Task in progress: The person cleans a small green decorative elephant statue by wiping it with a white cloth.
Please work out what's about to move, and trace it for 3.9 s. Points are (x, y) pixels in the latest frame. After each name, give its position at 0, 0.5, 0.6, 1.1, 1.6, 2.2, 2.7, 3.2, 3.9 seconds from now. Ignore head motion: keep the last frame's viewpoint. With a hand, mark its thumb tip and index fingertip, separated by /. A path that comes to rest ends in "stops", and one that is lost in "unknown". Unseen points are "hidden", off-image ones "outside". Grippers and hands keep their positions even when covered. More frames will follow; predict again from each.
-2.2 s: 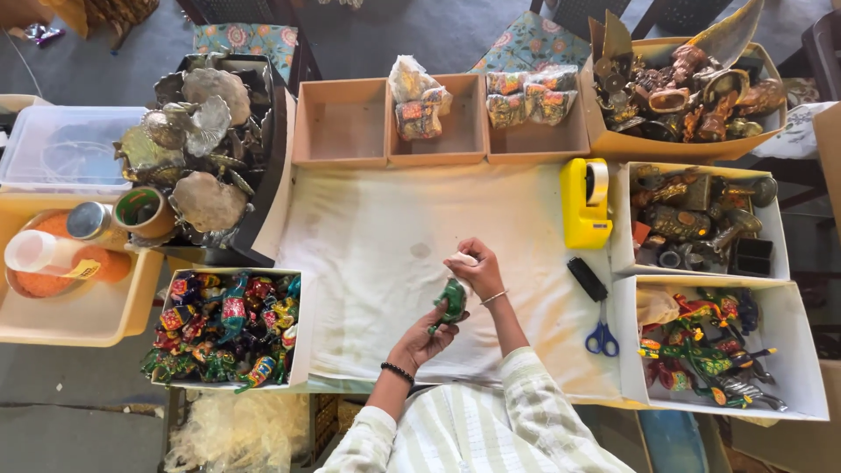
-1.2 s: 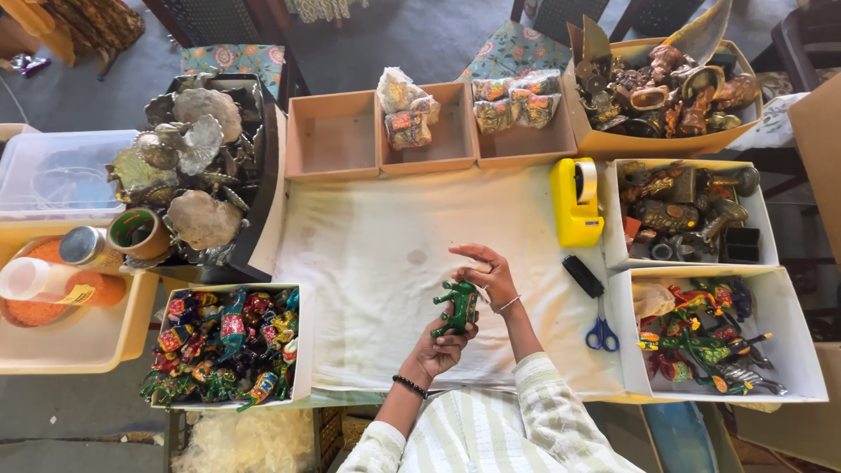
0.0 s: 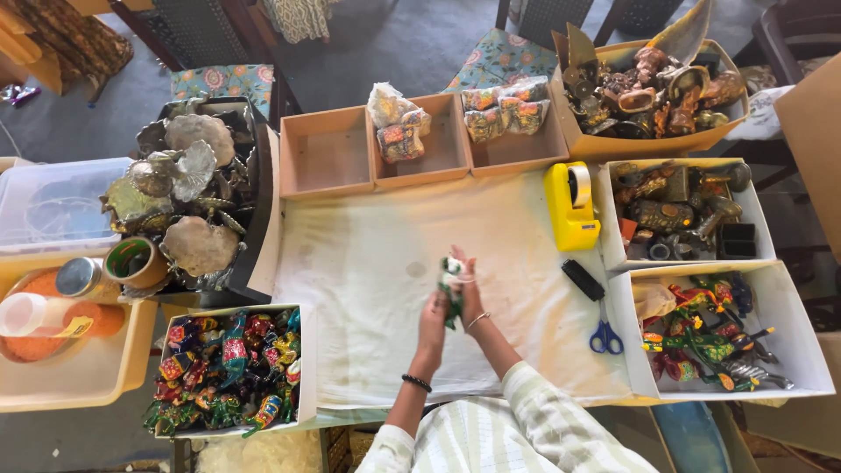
white wiping cloth: (455, 269) (526, 270) (522, 278) (457, 265) (488, 285) (465, 291) (440, 268) (445, 278) (452, 278)
left hand: (441, 292)/(452, 291) (441, 300)/(432, 292) (446, 299)/(430, 285) (457, 313)/(441, 297) (452, 316)/(443, 305) (487, 334)/(512, 326) outside/(623, 471) (497, 453)/(477, 446) (471, 329)/(474, 325)
right hand: (473, 262)/(450, 254) (528, 266)/(535, 269) (520, 279)/(530, 265) (446, 279)/(451, 258) (432, 273)/(454, 241) (442, 313)/(422, 293) (455, 258)/(446, 241) (445, 302)/(438, 273) (458, 296)/(455, 271)

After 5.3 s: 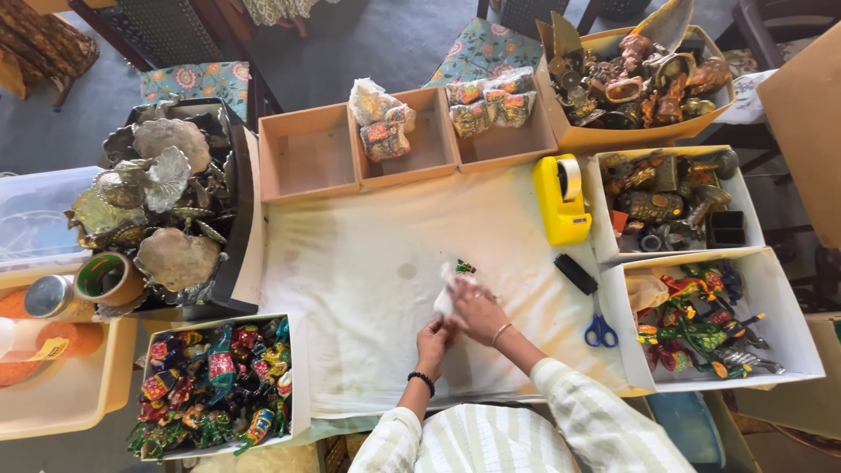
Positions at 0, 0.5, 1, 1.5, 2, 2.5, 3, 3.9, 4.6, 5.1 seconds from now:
small green elephant statue: (460, 279) (449, 307) (447, 318) (458, 289) (462, 289) (457, 286) (433, 329) (435, 322) (447, 287) (448, 279)
white wiping cloth: (449, 293) (455, 293) (459, 281) (452, 289) (451, 291) (451, 288) (451, 281) (455, 275) (440, 288) (438, 284)

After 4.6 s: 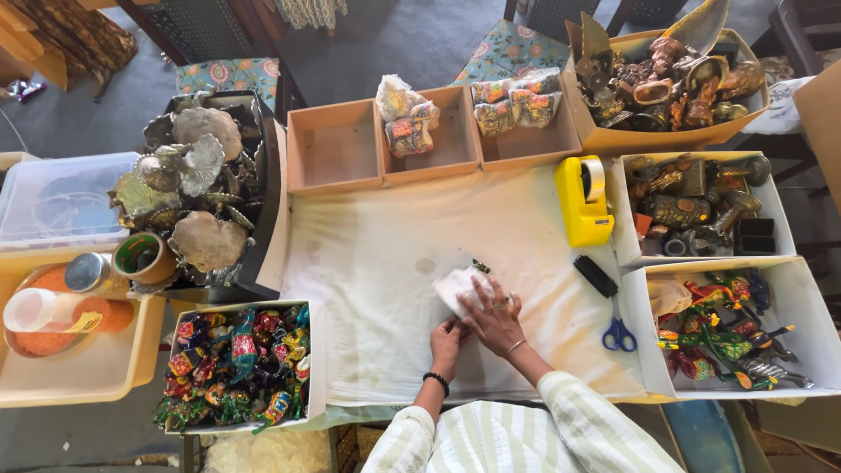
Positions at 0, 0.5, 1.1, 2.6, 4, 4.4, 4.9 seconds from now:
small green elephant statue: (476, 275) (474, 269) (456, 291) (475, 273) (481, 281) (486, 280) (489, 280)
white wiping cloth: (459, 288) (457, 283) (471, 271) (478, 261) (495, 263) (495, 268) (505, 261)
left hand: (460, 318)/(464, 316) (459, 316)/(462, 315) (452, 295)/(453, 294) (465, 277)/(463, 267) (472, 284)/(470, 274) stops
right hand: (469, 312)/(464, 289) (467, 313)/(464, 286) (457, 301)/(464, 272) (491, 277)/(485, 255) (497, 286)/(499, 262) (500, 292)/(499, 266) (500, 290)/(507, 262)

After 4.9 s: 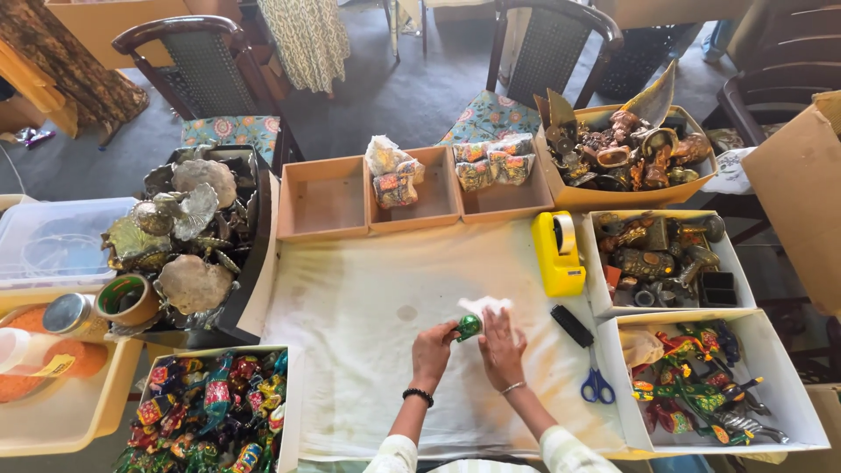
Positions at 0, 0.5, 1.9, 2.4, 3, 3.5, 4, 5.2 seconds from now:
small green elephant statue: (469, 326) (468, 328) (442, 348) (433, 323) (414, 302) (424, 316) hidden hidden
white wiping cloth: (485, 307) (480, 310) (458, 346) (441, 337) (423, 317) (459, 315) (468, 291) hidden
left hand: (457, 331)/(456, 322) (456, 332)/(457, 325) (444, 371)/(423, 348) (418, 327)/(435, 322) (379, 313)/(420, 307) (400, 317)/(422, 300) (453, 306)/(472, 297) (405, 279)/(439, 242)
right hand: (480, 337)/(487, 308) (477, 341)/(485, 313) (461, 366)/(447, 336) (425, 350)/(434, 330) (394, 324)/(433, 289) (451, 310)/(466, 281) (464, 295)/(461, 274) (484, 319)/(469, 322)

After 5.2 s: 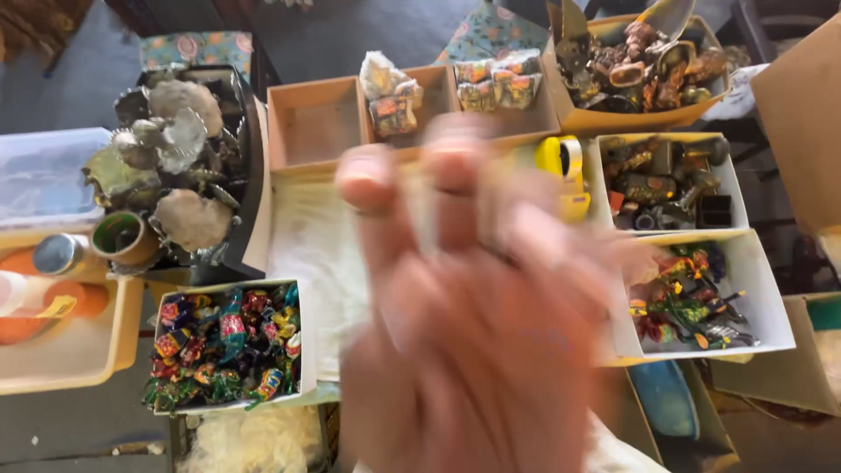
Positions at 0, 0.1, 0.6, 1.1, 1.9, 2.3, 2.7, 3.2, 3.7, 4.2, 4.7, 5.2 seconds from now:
small green elephant statue: hidden (482, 275) (442, 239) (432, 242) (458, 266) (453, 259) (447, 253) (437, 261) (427, 256) (448, 281) (447, 309) (417, 252)
white wiping cloth: hidden hidden (454, 245) (440, 229) (459, 213) (448, 223) (440, 261) (430, 246) (469, 217) (439, 241) (422, 272) (423, 283)
left hand: (619, 202)/(640, 164) (456, 222)/(477, 207) (419, 233)/(440, 221) (419, 225)/(428, 214) (448, 235)/(452, 225) (447, 234)/(455, 222) (441, 257)/(459, 253) (428, 244)/(439, 230) (411, 242)/(433, 233) (435, 261)/(450, 252) (431, 275)/(449, 266) (406, 260)/(431, 248)
right hand: (500, 262)/(485, 265) (499, 261)/(478, 266) (434, 265)/(454, 235) (444, 236)/(448, 210) (464, 228)/(473, 198) (455, 242)/(456, 211) (452, 275)/(443, 253) (438, 240)/(438, 213) (467, 203)/(462, 217) (442, 226)/(433, 225) (419, 262)/(413, 242) (430, 284)/(419, 258)

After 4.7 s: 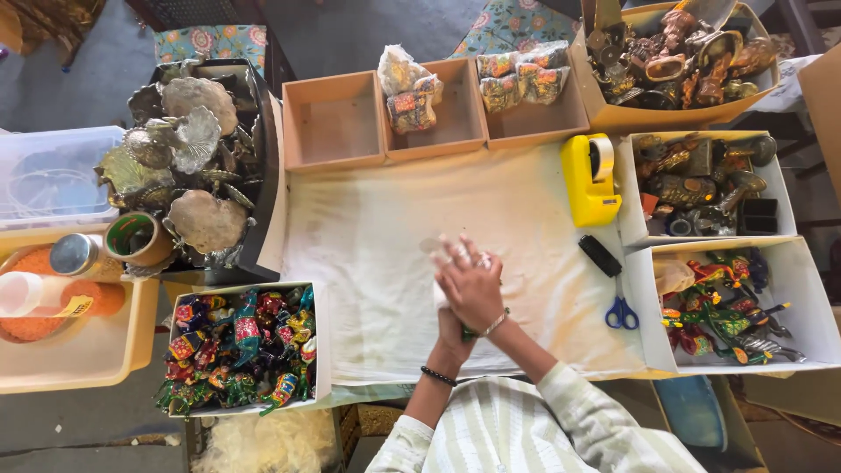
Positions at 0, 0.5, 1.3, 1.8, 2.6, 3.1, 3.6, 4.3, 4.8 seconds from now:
small green elephant statue: (468, 322) (437, 263) (462, 325) (444, 305) (417, 274) (421, 278) (417, 288) (413, 302) (421, 299)
white wiping cloth: (443, 286) (445, 301) (449, 253) (434, 259) (434, 295) (448, 298) (427, 285) (440, 312) (424, 293)
left hand: (451, 286)/(470, 276) (425, 271)/(452, 258) (440, 288)/(450, 265) (425, 284)/(434, 259) (407, 286)/(415, 264) (420, 282)/(413, 270) (411, 289)/(434, 266) (387, 294)/(405, 279) (402, 294)/(424, 274)
right hand: (440, 276)/(433, 253) (453, 303)/(440, 272) (439, 282)/(428, 254) (429, 308)/(416, 273) (434, 323)/(433, 281) (456, 311)/(446, 290) (423, 312)/(430, 267) (443, 316)/(431, 300) (422, 312)/(423, 278)

